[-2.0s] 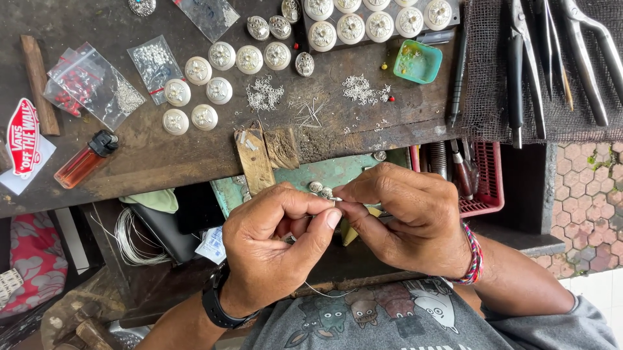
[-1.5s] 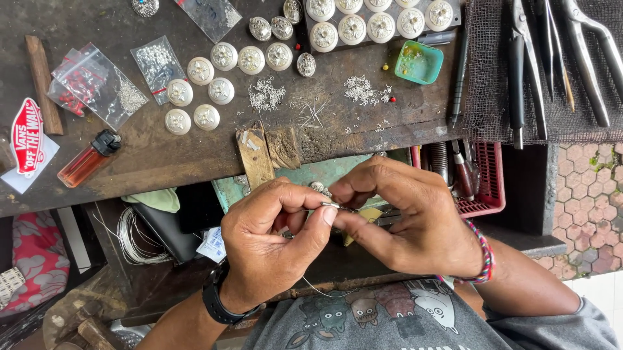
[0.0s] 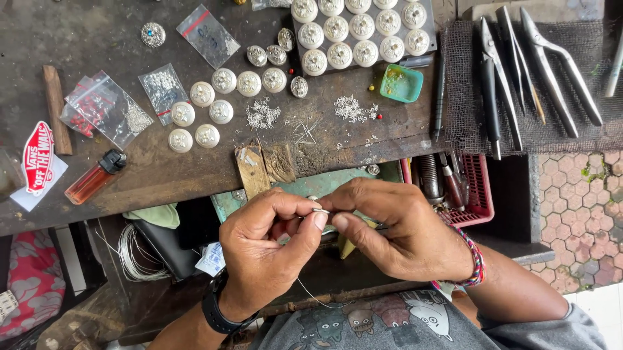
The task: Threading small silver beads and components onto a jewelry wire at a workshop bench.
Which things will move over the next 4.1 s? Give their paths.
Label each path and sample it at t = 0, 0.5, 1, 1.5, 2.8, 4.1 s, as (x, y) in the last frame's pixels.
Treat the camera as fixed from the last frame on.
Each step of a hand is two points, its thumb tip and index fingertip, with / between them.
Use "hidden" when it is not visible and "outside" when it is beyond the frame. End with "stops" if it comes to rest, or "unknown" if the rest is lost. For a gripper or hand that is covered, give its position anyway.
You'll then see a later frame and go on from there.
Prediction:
thin silver wire: (302, 285) (297, 288) (302, 283) (305, 283) (313, 273) (314, 272)
right hand: (339, 221)/(317, 209) (328, 214)/(322, 210) (328, 211)/(330, 206) (323, 219)/(340, 218) (326, 216)/(333, 211) (325, 216)/(334, 214)

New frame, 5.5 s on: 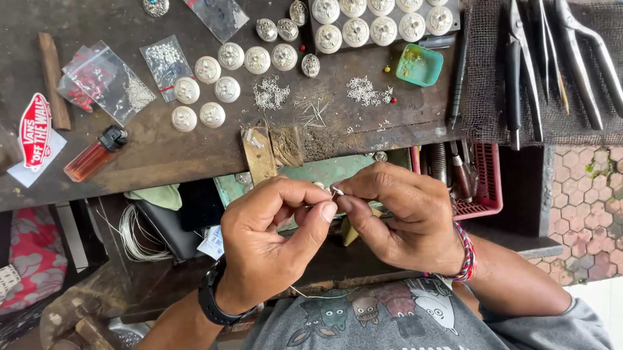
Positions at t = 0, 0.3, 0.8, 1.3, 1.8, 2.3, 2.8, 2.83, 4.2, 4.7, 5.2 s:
thin silver wire: (300, 293) (302, 284) (305, 282) (307, 278) (306, 283) (305, 283) (309, 280) (310, 280) (316, 270) stops
thin metal rod with silver coil: (337, 191) (337, 191) (337, 199) (335, 196) (337, 191) (340, 201) (344, 187) (344, 187) (343, 187) (340, 203) (336, 198)
right hand: (345, 202)/(344, 195) (343, 196)/(351, 196) (339, 205)/(355, 205) (346, 202)/(330, 197) (342, 198)/(343, 191) (334, 208)/(347, 197) (350, 194)/(339, 187) (350, 194)/(339, 187) (348, 195)/(337, 184) (341, 205)/(356, 208) (346, 205)/(328, 196)

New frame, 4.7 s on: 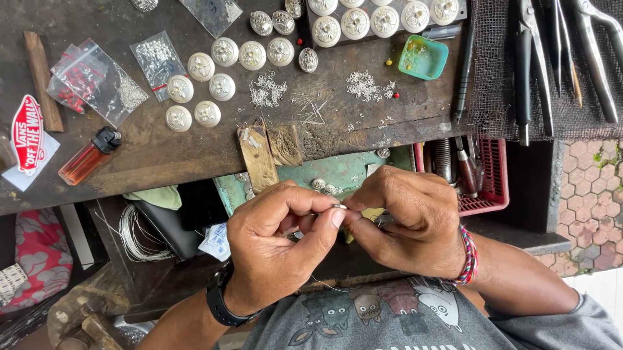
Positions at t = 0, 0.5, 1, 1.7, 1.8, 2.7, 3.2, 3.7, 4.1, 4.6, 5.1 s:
thin silver wire: (316, 280) (316, 275) (322, 269) (319, 263) (319, 267) (328, 266) (329, 264) (327, 261) (318, 282) stops
thin metal rod with silver coil: (340, 206) (335, 201) (337, 199) (329, 198) (332, 200) (339, 198) (340, 205) (340, 188) (356, 190) (344, 192) (343, 204)
left hand: (339, 209)/(329, 213) (335, 203)/(327, 207) (333, 205)/(325, 214) (324, 199)/(319, 202) (329, 202)/(322, 204) (334, 207)/(326, 216) (332, 206)/(324, 212) (332, 203)/(326, 200) (331, 226)/(321, 194) (334, 209)/(334, 209) (337, 209)/(334, 213)
right hand: (341, 209)/(357, 211) (346, 210)/(327, 200) (341, 204)/(344, 199) (345, 210)/(331, 193) (345, 210)/(322, 200) (344, 202)/(349, 199) (336, 210)/(353, 206) (350, 197)/(340, 193) (361, 199)/(351, 196) (351, 202)/(340, 196) (341, 207)/(357, 207)

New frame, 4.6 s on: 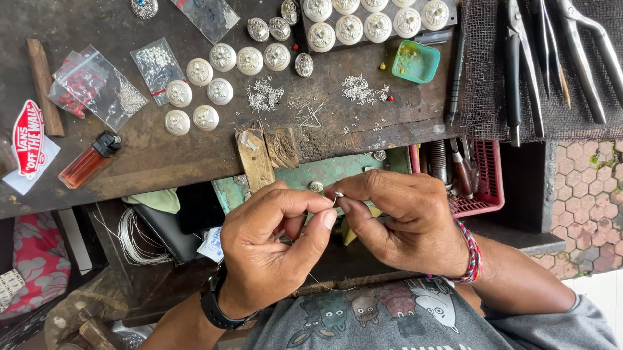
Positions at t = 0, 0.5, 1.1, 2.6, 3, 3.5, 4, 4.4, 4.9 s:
thin metal rod with silver coil: (339, 193) (337, 205) (332, 203) (337, 194) (333, 200) (332, 207) (336, 195) (332, 203) (328, 207)
left hand: (329, 209)/(329, 209) (331, 209)/(329, 213) (330, 204)/(328, 205) (330, 206)/(322, 210) (329, 208)/(324, 215) (325, 205)/(317, 212) (325, 211)/(320, 212) (328, 211)/(320, 216) (321, 206)/(313, 213)
right hand: (345, 203)/(335, 197) (336, 208)/(352, 208) (343, 207)/(325, 201) (343, 204)/(331, 197) (337, 204)/(340, 201) (333, 223)/(328, 194) (341, 203)/(330, 192) (334, 206)/(339, 203) (339, 215)/(326, 192)

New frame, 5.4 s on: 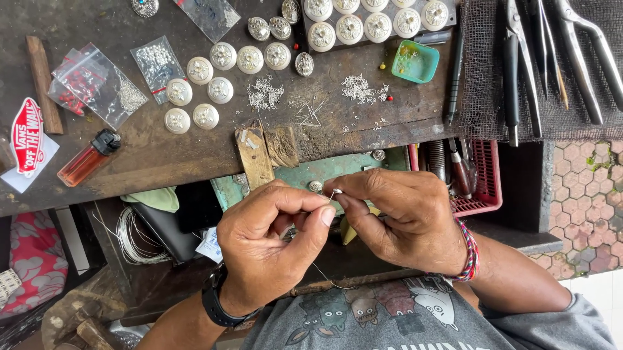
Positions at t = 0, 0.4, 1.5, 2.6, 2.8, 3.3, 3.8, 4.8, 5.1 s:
thin metal rod with silver coil: (337, 191) (334, 200) (319, 194) (332, 192) (339, 190) (334, 197) (335, 204) (333, 196) (332, 200)
left hand: (329, 206)/(324, 210) (330, 205)/(322, 210) (311, 196)/(305, 195) (332, 199)/(327, 202) (332, 204)/(327, 207) (333, 206)/(328, 213) (329, 204)/(324, 208) (332, 203)/(327, 210) (332, 202)/(324, 205)
right hand: (343, 201)/(334, 190) (335, 204)/(346, 201) (336, 205)/(344, 197) (344, 202)/(329, 193) (346, 197)/(334, 191) (337, 203)/(347, 200) (332, 211)/(342, 206) (339, 203)/(345, 199) (333, 207)/(340, 202)

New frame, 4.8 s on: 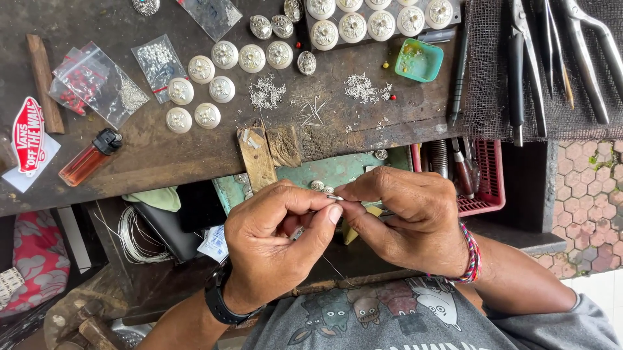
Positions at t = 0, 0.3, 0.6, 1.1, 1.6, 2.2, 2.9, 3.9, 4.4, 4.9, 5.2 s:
thin silver wire: (331, 264) (329, 263) (328, 264) (305, 258) (370, 185) (308, 286) (329, 195) (333, 187) (330, 194) (327, 187) (330, 187)
thin metal rod with silver coil: (335, 197) (334, 201) (330, 195) (390, 153) (449, 150) (334, 191) (334, 193) (335, 180) (334, 192) (335, 188) (337, 185)
left hand: (334, 205)/(329, 212) (334, 203)/(326, 207) (331, 198)/(326, 205) (312, 204)/(312, 206) (272, 314)/(267, 238) (327, 210)/(322, 215) (329, 203)/(327, 204) (328, 194)/(326, 201) (330, 200)/(325, 205) (326, 192)/(323, 193) (325, 191)/(323, 189)
right hand: (341, 204)/(347, 200) (335, 208)/(342, 203) (342, 211)/(320, 194) (389, 160)/(376, 159) (444, 162)/(423, 153) (339, 203)/(331, 196) (338, 197)/(351, 197) (340, 187)/(334, 185) (334, 195)/(354, 198) (334, 197)/(337, 185) (353, 187)/(329, 172)

